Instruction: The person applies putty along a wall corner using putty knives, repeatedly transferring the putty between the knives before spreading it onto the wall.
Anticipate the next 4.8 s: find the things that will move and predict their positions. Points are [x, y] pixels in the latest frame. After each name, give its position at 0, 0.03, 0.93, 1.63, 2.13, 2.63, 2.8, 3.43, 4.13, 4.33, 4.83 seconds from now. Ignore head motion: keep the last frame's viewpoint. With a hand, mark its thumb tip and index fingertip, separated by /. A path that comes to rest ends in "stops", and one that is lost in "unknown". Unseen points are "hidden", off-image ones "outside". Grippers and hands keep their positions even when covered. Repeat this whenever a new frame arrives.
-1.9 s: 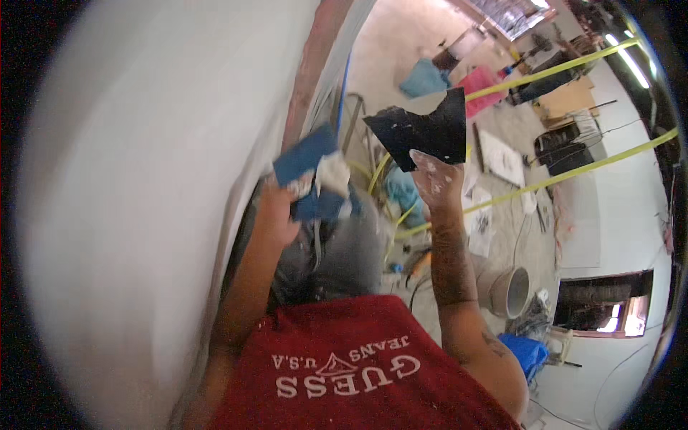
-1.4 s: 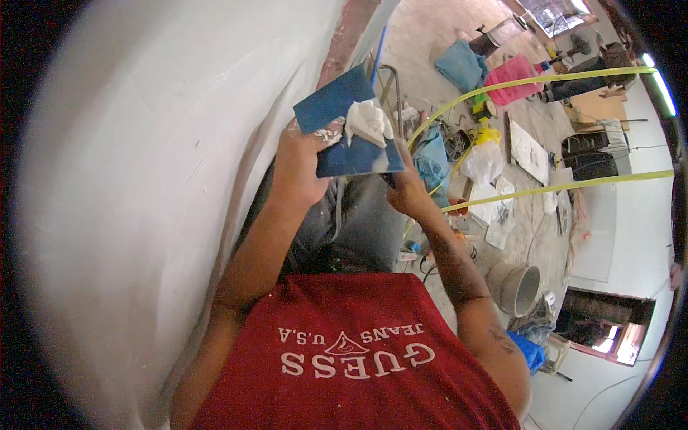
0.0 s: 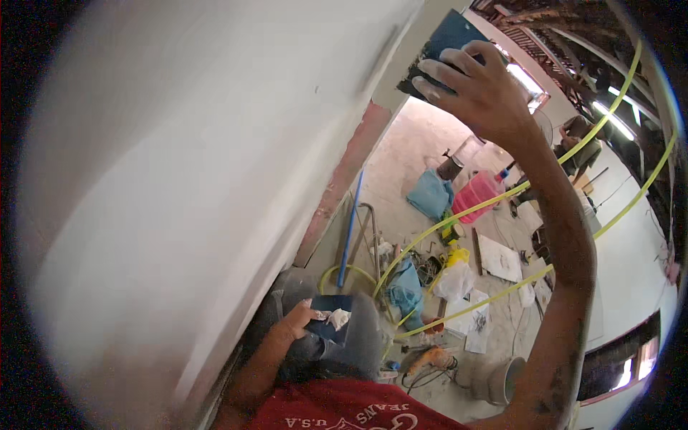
pair of blue putty knives: [329, 319] [329, 319] [333, 320] [332, 321] [332, 317] [344, 268] [342, 266] [343, 275] [333, 278] [325, 273] [334, 317]
wide dark putty knife: [443, 59] [439, 57] [420, 61] [430, 68] [489, 154] [406, 261] [397, 275] [383, 289] [362, 299] [388, 300] [453, 40]
left hand: [326, 316]/[332, 306] [326, 315]/[332, 306] [331, 318]/[335, 311] [332, 321]/[335, 310] [331, 313]/[333, 306] [333, 276]/[335, 260] [339, 270]/[335, 255] [333, 282]/[331, 271] [331, 283]/[325, 265] [320, 278]/[313, 263] [332, 319]/[333, 308]
right hand: [449, 104]/[429, 90] [444, 99]/[425, 86] [417, 99]/[402, 88] [424, 104]/[408, 96] [485, 177]/[479, 160] [402, 292]/[404, 277] [393, 299]/[407, 265] [389, 295]/[375, 274] [382, 313]/[354, 305] [412, 299]/[383, 298] [449, 77]/[431, 66]

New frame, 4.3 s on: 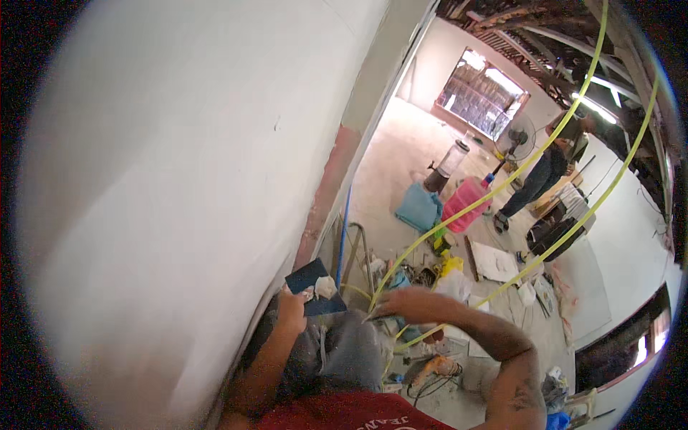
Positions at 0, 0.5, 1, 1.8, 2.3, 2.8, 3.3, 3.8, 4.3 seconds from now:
pair of blue putty knives: [316, 289] [329, 332] [331, 334] [331, 334] [330, 333] [336, 289] [331, 283] [323, 278] [324, 283]
wide dark putty knife: [380, 310] [412, 49] [398, 49] [403, 54] [441, 80] [421, 261] [375, 297] [397, 273] [382, 287]
left hand: [311, 294]/[304, 280] [327, 334]/[328, 324] [329, 334]/[330, 326] [331, 336]/[332, 326] [328, 335]/[328, 327] [323, 322]/[328, 296] [327, 308]/[327, 278] [323, 280]/[318, 270] [323, 284]/[322, 273]
right hand: [403, 307]/[374, 308] [412, 85]/[393, 77] [399, 84]/[378, 78] [403, 87]/[380, 81] [438, 111]/[420, 103] [420, 287]/[433, 265] [373, 315]/[373, 285] [402, 290]/[405, 263] [395, 294]/[379, 281]

